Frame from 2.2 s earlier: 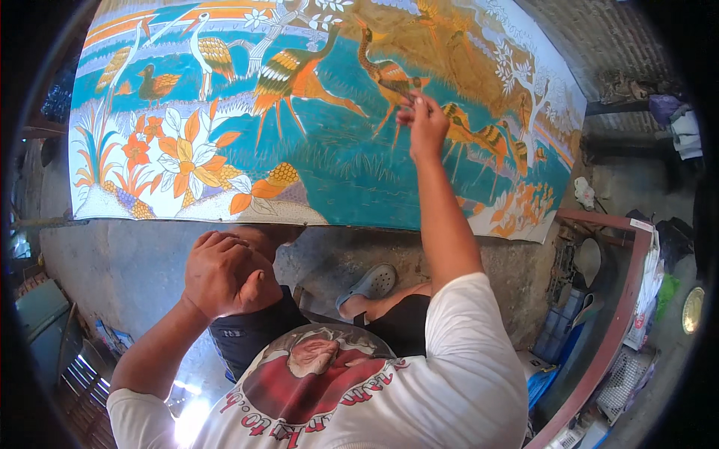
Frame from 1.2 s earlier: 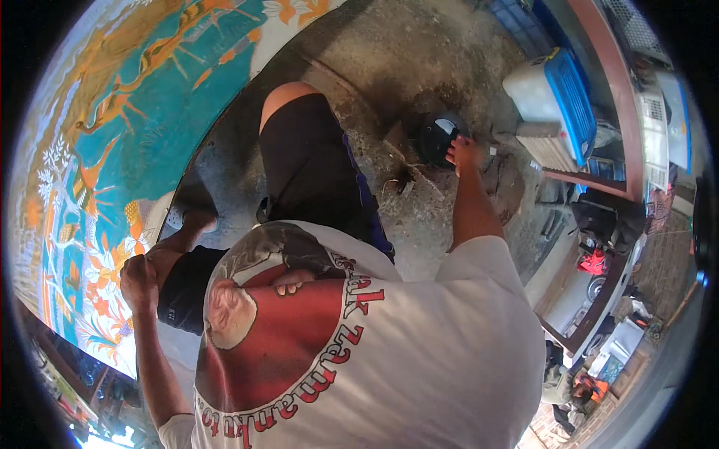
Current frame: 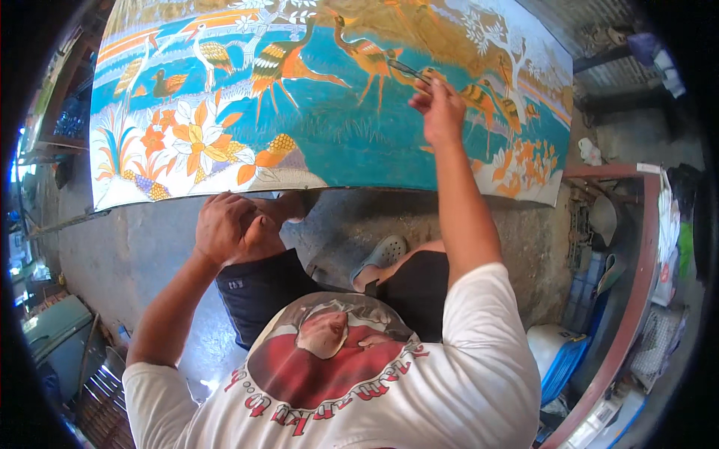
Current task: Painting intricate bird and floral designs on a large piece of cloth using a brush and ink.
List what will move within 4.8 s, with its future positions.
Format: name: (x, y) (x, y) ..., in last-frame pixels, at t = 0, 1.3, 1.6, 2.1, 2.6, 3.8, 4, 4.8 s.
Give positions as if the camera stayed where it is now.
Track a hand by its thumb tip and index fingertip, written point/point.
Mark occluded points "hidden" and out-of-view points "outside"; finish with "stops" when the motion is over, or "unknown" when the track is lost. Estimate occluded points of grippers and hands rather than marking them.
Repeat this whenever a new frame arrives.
dark-handled paintbrush: (409, 71) (385, 60) (382, 59) (389, 60) (389, 67) (390, 73) (393, 75) (422, 96)
right hand: (438, 81)/(430, 76) (393, 61)/(390, 58) (392, 60)/(388, 57) (400, 62)/(396, 60) (398, 68)/(394, 66) (401, 73)/(398, 72) (405, 75)/(401, 73) (443, 103)/(438, 99)

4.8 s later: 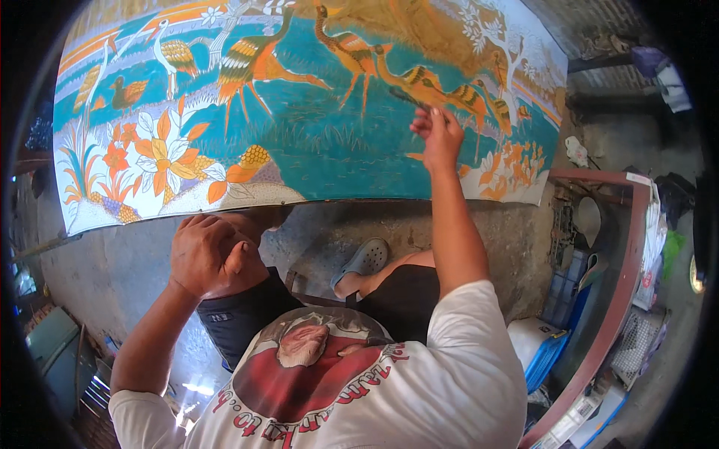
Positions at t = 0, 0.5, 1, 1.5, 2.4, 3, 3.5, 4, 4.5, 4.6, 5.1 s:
dark-handled paintbrush: (411, 100) (485, 308) (457, 339) (446, 285) (362, 52) (360, 54) (352, 53) (353, 56) (359, 62) (360, 63) (366, 72)
left hand: (244, 250)/(231, 236) (245, 238)/(226, 228) (265, 262)/(245, 248) (303, 290)/(298, 271) (356, 265)/(334, 249) (356, 275)/(334, 259) (360, 278)/(335, 266) stops
right hand: (435, 110)/(428, 104) (494, 314)/(490, 311) (456, 337)/(456, 335) (475, 362)/(473, 356) (386, 54)/(380, 53) (381, 55)/(377, 54) (373, 53)/(367, 51) (374, 56)/(369, 55) (379, 63)/(374, 61) (381, 65)/(375, 63) (385, 72)/(379, 70)

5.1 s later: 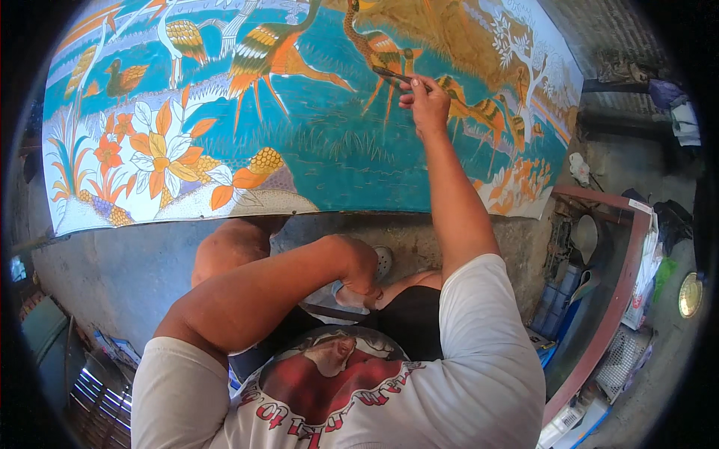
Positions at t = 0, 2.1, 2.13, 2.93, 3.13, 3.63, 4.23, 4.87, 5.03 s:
dark-handled paintbrush: (393, 75) (534, 316) (539, 308) (396, 65) (396, 70) (395, 71) (388, 71) (396, 78) (399, 79)
left hand: (378, 300)/(349, 281) (256, 285)/(237, 244) (256, 284)/(239, 246) (252, 292)/(242, 255) stops
right hand: (414, 79)/(408, 75) (531, 338)/(531, 329) (537, 330)/(538, 319) (411, 70)/(404, 66) (412, 75)/(406, 71) (414, 77)/(408, 72) (409, 79)/(403, 73) (415, 84)/(409, 79) (418, 85)/(412, 80)

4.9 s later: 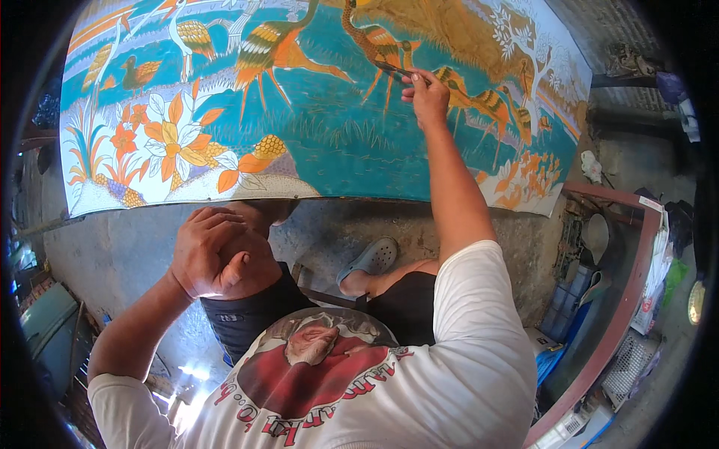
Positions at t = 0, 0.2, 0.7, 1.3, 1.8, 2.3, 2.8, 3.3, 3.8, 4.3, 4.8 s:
dark-handled paintbrush: (395, 70) (398, 70) (396, 67) (396, 68) (390, 58) (391, 60) (487, 232) (458, 350) (486, 323) (538, 255) (401, 60)
left hand: (249, 262)/(242, 229) (248, 261)/(242, 228) (249, 261)/(244, 229) (248, 260)/(241, 228) (249, 261)/(241, 229) (252, 258)/(245, 229) (256, 239)/(243, 225) (233, 205)/(222, 185) (228, 235)/(218, 201) (257, 252)/(240, 228) (253, 252)/(240, 230)
right hand: (414, 74)/(409, 70) (417, 76)/(411, 71) (414, 71)/(408, 66) (414, 71)/(409, 67) (405, 62)/(399, 57) (409, 65)/(403, 59) (505, 249)/(500, 241) (457, 352)/(456, 350) (456, 361)/(456, 357) (547, 279)/(545, 265) (419, 66)/(413, 61)

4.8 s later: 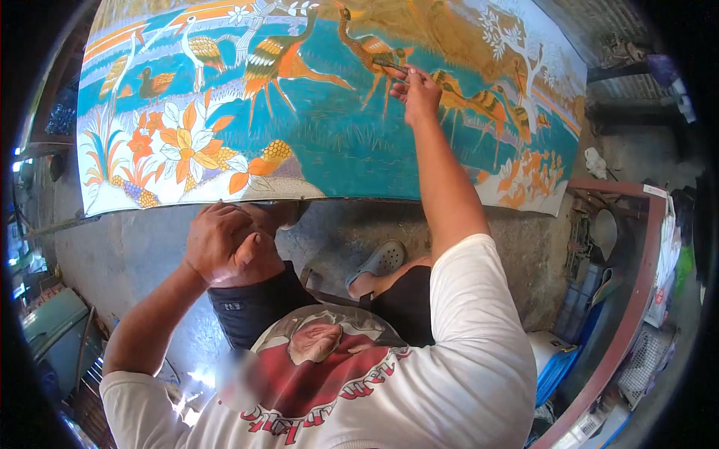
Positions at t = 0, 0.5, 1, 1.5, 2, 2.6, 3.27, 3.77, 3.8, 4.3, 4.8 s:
dark-handled paintbrush: (393, 66) (393, 67) (398, 73) (392, 74) (398, 73) (398, 74) (413, 82) (502, 268) (503, 284) (466, 360) (494, 321)
left hand: (259, 242)/(248, 224) (256, 243)/(244, 223) (259, 242)/(247, 226) (257, 242)/(247, 225) (258, 241)/(247, 225) (260, 239)/(248, 223) (266, 237)/(251, 223) (264, 230)/(254, 220) (265, 229)/(254, 219) (256, 207)/(244, 192) (267, 238)/(251, 221)
right hand: (411, 70)/(405, 67) (412, 69)/(406, 67) (415, 74)/(409, 71) (409, 76)/(402, 71) (413, 75)/(407, 71) (413, 76)/(406, 72) (436, 90)/(428, 85) (516, 283)/(510, 277) (516, 298)/(511, 291) (464, 361)/(464, 358) (481, 373)/(482, 366)

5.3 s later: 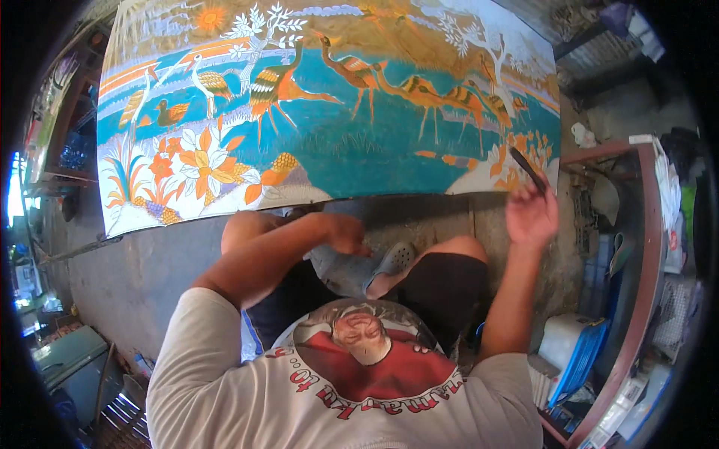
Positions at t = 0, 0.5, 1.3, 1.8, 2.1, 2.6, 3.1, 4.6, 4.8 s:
dark-handled paintbrush: (528, 169) (377, 61) (370, 66) (369, 64) (371, 64) (367, 66) (364, 68) stops
left hand: (368, 257)/(344, 249) (374, 256)/(349, 252) (377, 267)/(360, 260) stops
right hand: (550, 190)/(540, 174) (391, 64)/(388, 60) (377, 69)/(375, 64) (377, 69)/(375, 64) (379, 69)/(377, 63) (375, 71)/(374, 66) (372, 73)/(370, 67) stops

